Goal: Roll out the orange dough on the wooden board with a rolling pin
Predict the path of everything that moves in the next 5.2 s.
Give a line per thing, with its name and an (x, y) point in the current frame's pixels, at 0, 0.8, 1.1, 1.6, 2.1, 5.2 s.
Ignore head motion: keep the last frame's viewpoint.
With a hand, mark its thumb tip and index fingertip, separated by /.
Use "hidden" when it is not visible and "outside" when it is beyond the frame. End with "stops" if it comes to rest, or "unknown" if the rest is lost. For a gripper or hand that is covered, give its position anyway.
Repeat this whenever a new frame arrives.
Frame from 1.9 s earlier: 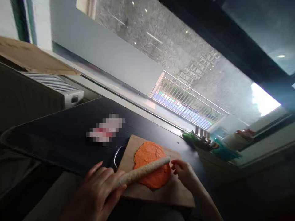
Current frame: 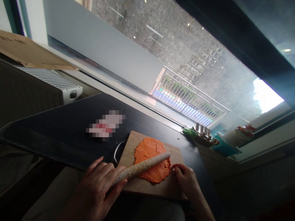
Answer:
right hand: (174, 166)/(170, 169) (172, 170)/(167, 171) (173, 167)/(168, 168) (173, 163)/(173, 154) (168, 155)/(167, 150) (174, 149)/(169, 147)

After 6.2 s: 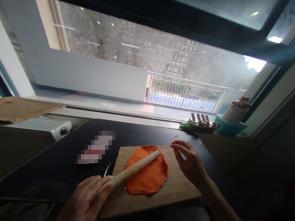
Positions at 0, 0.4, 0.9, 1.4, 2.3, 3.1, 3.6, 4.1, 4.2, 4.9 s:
wooden rolling pin: (131, 171) (134, 157) (139, 162) (139, 148) (154, 156) (154, 154) (151, 159) (154, 151) (153, 153) (153, 146)
left hand: (108, 187)/(111, 179) (129, 148)/(129, 146) (133, 167)/(135, 155) (141, 148)/(139, 144) (163, 139)/(161, 134) (160, 138)/(158, 136) (153, 149)/(154, 144) (158, 139)/(156, 138) (156, 143)/(154, 141) (152, 132)/(148, 135)
right hand: (175, 150)/(169, 147) (149, 139)/(147, 140) (158, 154)/(156, 147) (143, 138)/(143, 137) (166, 161)/(167, 153) (163, 151)/(164, 149) (161, 159)/(163, 150) (164, 146)/(166, 142) (162, 152)/(164, 148) (162, 138)/(163, 141)

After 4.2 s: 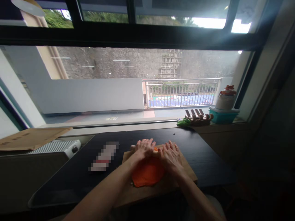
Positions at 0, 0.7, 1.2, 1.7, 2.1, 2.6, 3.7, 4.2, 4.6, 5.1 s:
wooden rolling pin: (153, 153) (154, 147) (150, 154) (152, 149) (148, 161) (150, 160) (151, 165) (151, 161) (151, 162) (151, 166)
left hand: (154, 144)/(153, 143) (151, 135)/(148, 138) (146, 148)/(145, 150) (149, 140)/(147, 145) (140, 157)/(143, 154) (146, 150)/(145, 147) (146, 160)/(145, 153) (147, 152)/(145, 145) (147, 154)/(145, 144) (148, 165)/(146, 151)
right hand: (160, 151)/(163, 147) (160, 138)/(162, 141) (157, 149)/(160, 149) (157, 141)/(160, 144) (158, 158)/(158, 154) (159, 144)/(161, 141) (157, 153)/(160, 147) (156, 147)/(159, 141) (156, 150)/(158, 143) (157, 156)/(159, 151)

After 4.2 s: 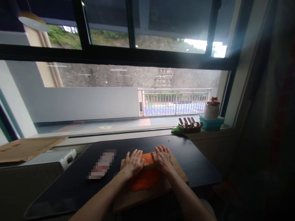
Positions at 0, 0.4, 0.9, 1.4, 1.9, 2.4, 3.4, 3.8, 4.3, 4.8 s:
wooden rolling pin: (148, 166) (148, 167) (148, 171) (147, 160) (146, 167) (144, 171) (147, 177) (149, 183) (148, 177) (147, 181)
left hand: (144, 158)/(142, 152) (144, 160)/(142, 150) (145, 170)/(143, 157) (142, 146)/(137, 143) (143, 157)/(138, 151) (136, 154)/(133, 148) (139, 162)/(135, 155) (141, 171)/(137, 161) (140, 165)/(136, 156) (141, 170)/(137, 161)
right hand: (152, 153)/(155, 148) (152, 155)/(154, 149) (153, 161)/(155, 156) (152, 146)/(154, 145) (153, 159)/(154, 156) (152, 154)/(153, 152) (152, 160)/(154, 154) (154, 170)/(155, 162) (152, 163)/(154, 157) (153, 168)/(153, 162)

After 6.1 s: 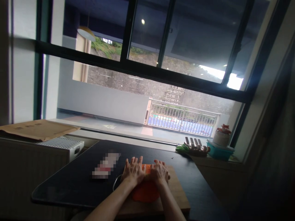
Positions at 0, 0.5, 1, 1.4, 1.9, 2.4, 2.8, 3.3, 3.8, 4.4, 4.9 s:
wooden rolling pin: (146, 177) (146, 173) (146, 178) (146, 171) (145, 178) (146, 174) (147, 170) (146, 177) (147, 170) (147, 179) (153, 176)
left hand: (144, 165)/(142, 157) (144, 158)/(141, 152) (145, 169)/(142, 161) (145, 156)/(141, 151) (145, 165)/(140, 159) (145, 160)/(140, 155) (145, 155)/(141, 150) (145, 166)/(141, 161) (146, 154)/(141, 150) (144, 169)/(142, 165) (152, 163)/(152, 156)
right hand: (155, 165)/(154, 163) (152, 160)/(152, 160) (155, 169)/(154, 164) (153, 159)/(153, 154) (154, 170)/(154, 164) unknown

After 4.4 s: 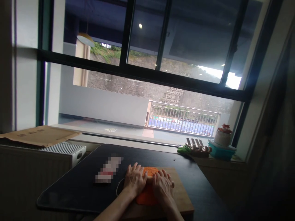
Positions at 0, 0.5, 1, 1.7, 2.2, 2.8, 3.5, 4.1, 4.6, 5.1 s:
wooden rolling pin: (150, 181) (156, 178) (157, 179) (160, 173) (157, 177) (159, 171) (158, 172) (157, 173) (157, 169) (157, 170)
left hand: (146, 171)/(144, 167) (154, 164)/(154, 158) (154, 165)/(155, 160) (164, 157)/(160, 153) (157, 167)/(155, 161) (163, 155)/(159, 151) (160, 159)/(157, 155) (156, 162)/(155, 159) (158, 159)/(155, 155) (157, 162)/(155, 160)

